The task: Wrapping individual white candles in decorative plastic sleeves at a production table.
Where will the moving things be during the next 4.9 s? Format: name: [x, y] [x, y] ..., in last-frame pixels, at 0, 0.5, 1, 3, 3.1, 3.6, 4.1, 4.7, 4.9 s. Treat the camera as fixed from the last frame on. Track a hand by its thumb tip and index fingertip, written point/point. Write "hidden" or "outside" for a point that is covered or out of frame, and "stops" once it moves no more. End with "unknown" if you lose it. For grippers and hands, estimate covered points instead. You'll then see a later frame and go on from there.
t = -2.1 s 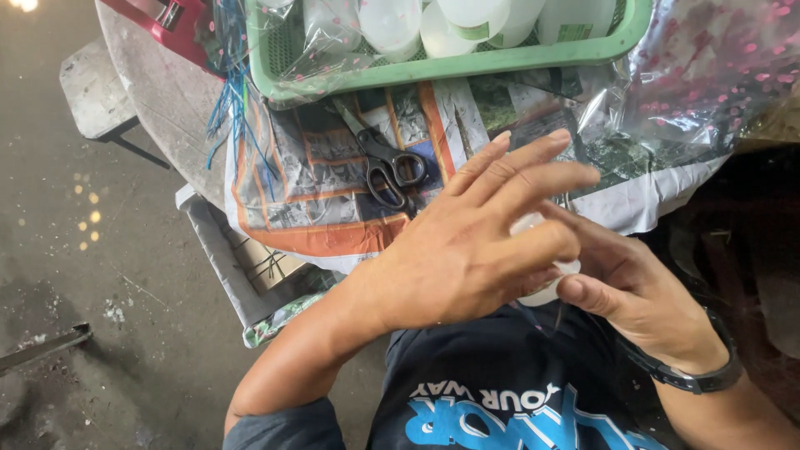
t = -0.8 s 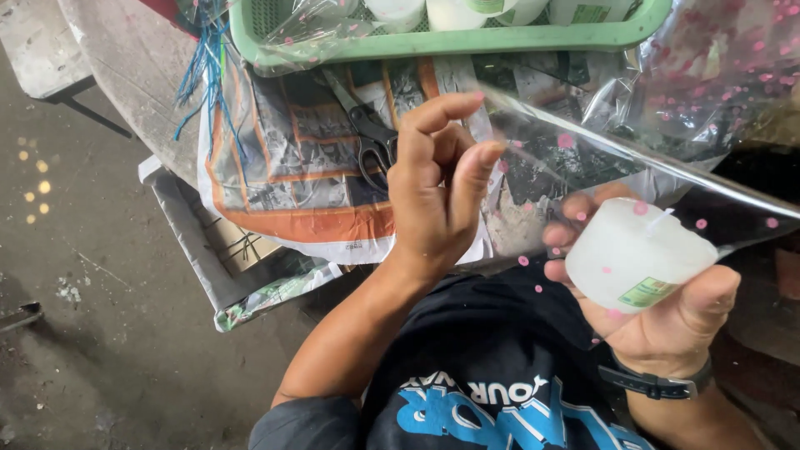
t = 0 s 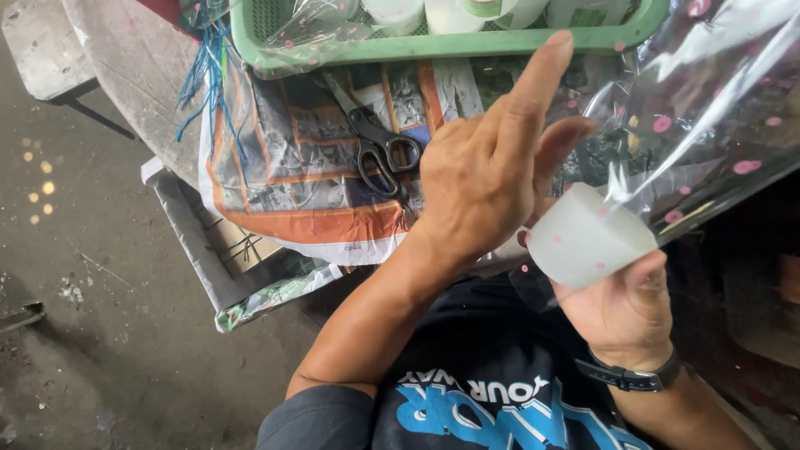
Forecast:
white candle with green label: [588, 238] [604, 229] [617, 227] [643, 220] [644, 219] [631, 225] [618, 207] [632, 215] [675, 239]
clear pink-dotted plastic sleeve: [662, 156] [686, 149] [673, 155] [639, 168] [640, 167] [683, 109] [669, 108] [683, 125] [718, 139]
left hand: [592, 119]/[552, 52] [632, 152]/[597, 72] [572, 227]/[539, 229] outside outside/[84, 7] [75, 77]/[88, 63] [594, 289]/[554, 276] [612, 243]/[555, 226] [600, 240]/[526, 210]
right hand: [661, 260]/[575, 190] [605, 255]/[577, 184] [638, 258]/[590, 176] [659, 256]/[635, 163] [661, 252]/[634, 162] [659, 252]/[590, 176] [622, 241]/[607, 160] [628, 256]/[615, 172] [723, 266]/[617, 183]

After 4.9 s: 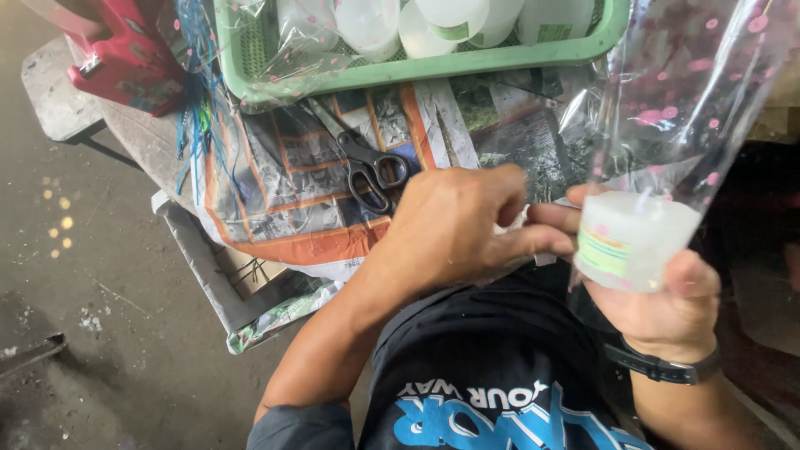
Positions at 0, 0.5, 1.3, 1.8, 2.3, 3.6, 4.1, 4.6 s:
white candle with green label: [634, 240] [605, 208] [494, 193] [481, 202] [482, 198] [494, 186] [493, 186] [502, 186]
clear pink-dotted plastic sleeve: [662, 144] [611, 140] [493, 205] [470, 202] [472, 195] [493, 199] [494, 199] [500, 199]
left hand: [565, 245]/[496, 220] [524, 246]/[526, 228] [497, 228]/[451, 182] [40, 65]/outside unknown
right hand: [674, 265]/[581, 189] [601, 235]/[619, 165] [491, 236]/[509, 161] [478, 236]/[504, 160] [481, 231]/[505, 158] [492, 241]/[515, 138] [496, 229]/[514, 140] [492, 226]/[514, 139]

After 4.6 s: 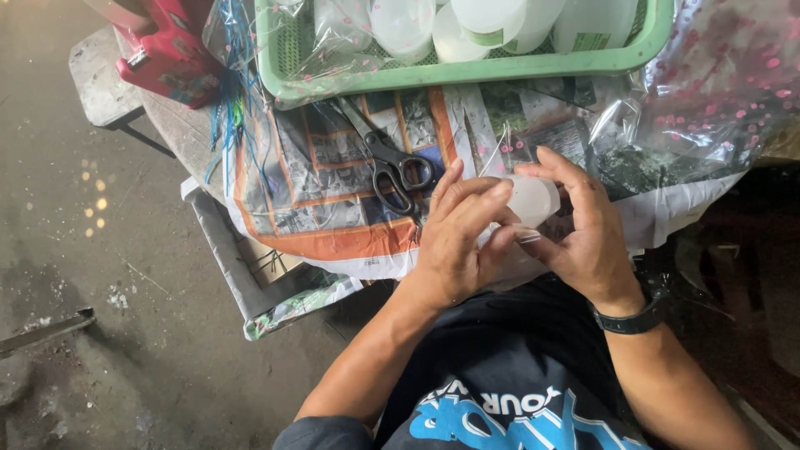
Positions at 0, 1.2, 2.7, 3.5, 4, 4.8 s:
white candle with green label: [528, 200] [533, 200] [517, 209] [512, 211] [497, 226] [500, 221]
clear pink-dotted plastic sleeve: [525, 212] [533, 217] [516, 219] [512, 224] [487, 232] [489, 229]
left hand: [511, 228]/[507, 201] [532, 229]/[536, 224] [513, 164]/[511, 134] [503, 240]/[511, 171] unknown
right hand: [515, 239]/[543, 152] [509, 230]/[528, 168] [513, 241]/[534, 171] [507, 250]/[552, 221] [492, 254]/[519, 179] [493, 249]/[520, 175]

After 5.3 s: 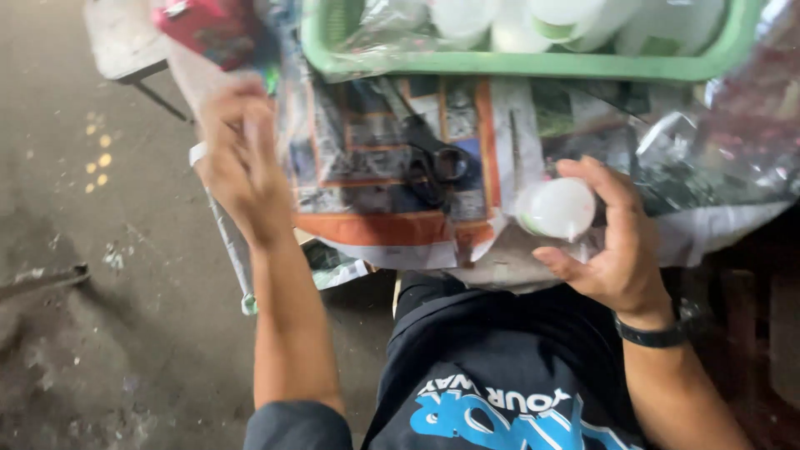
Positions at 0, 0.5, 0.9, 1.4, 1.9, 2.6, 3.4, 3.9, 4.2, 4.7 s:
white candle with green label: [556, 207] [567, 206] [575, 204] [572, 206] [577, 208] [574, 211] [568, 204] [572, 210] [570, 210] [532, 129]
clear pink-dotted plastic sleeve: [548, 212] [571, 230] [575, 226] [574, 223] [581, 222] [572, 225] [569, 211] [575, 220] [570, 219] [508, 156]
left hand: [252, 107]/[269, 115] [558, 296]/[587, 251] [559, 276]/[589, 240] [579, 231]/[581, 224] [584, 224]/[585, 220] [588, 181]/[584, 179] [593, 255]/[598, 192] [616, 274]/[589, 165] [601, 277]/[575, 163] [519, 190]/[479, 121]
right hand: [536, 254]/[583, 168] [568, 292]/[605, 165] [576, 252]/[588, 168] [565, 236]/[596, 158] [572, 240]/[600, 153] [556, 236]/[580, 187] [558, 225]/[579, 171] [567, 227]/[587, 174] [560, 233]/[586, 174] [592, 266]/[592, 195]

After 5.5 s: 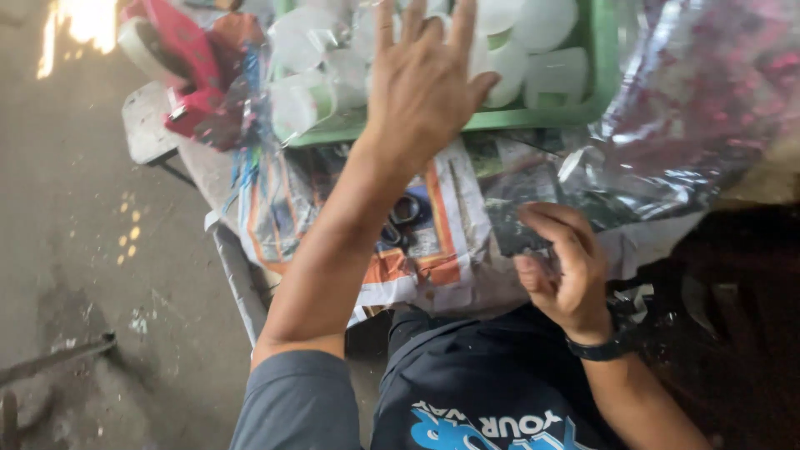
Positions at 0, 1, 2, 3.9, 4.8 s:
clear pink-dotted plastic sleeve: hidden [699, 94] [717, 92] [485, 240] [509, 329]
left hand: [502, 79]/outside [505, 270]/[515, 220] [514, 275]/[515, 216] [418, 237]/[400, 211] [469, 357]/[506, 273]
right hand: [522, 259]/[524, 216] [780, 71]/outside outside outside [570, 350]/[521, 342]

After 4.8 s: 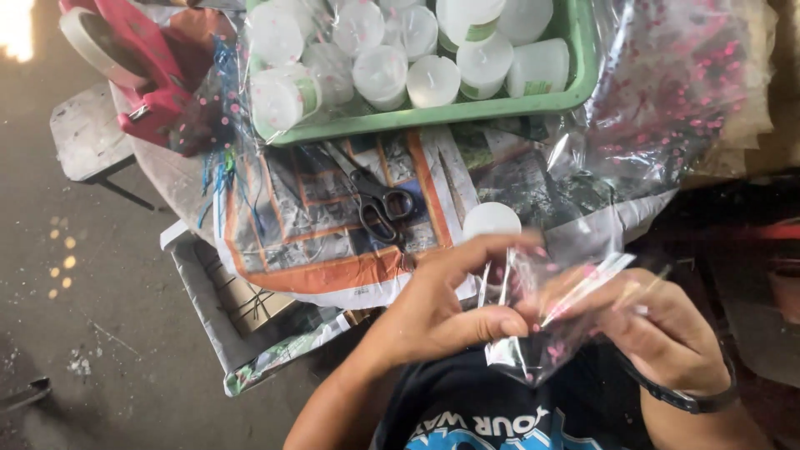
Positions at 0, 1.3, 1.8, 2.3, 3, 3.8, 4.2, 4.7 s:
white candle with green label: [491, 225] [491, 225] [491, 225] [491, 225] [491, 225] [527, 220] [548, 217] [525, 236]
clear pink-dotted plastic sleeve: [550, 300] [504, 281] [504, 266] [536, 245] [495, 185] [503, 219] [491, 200] [488, 204]
left hand: [522, 331]/[537, 245] [382, 277]/[377, 277] [394, 261]/[390, 265] [439, 232]/[432, 238] [397, 138]/[394, 150] [399, 147]/[382, 167] [393, 160]/[383, 177] [394, 177]/[395, 195]

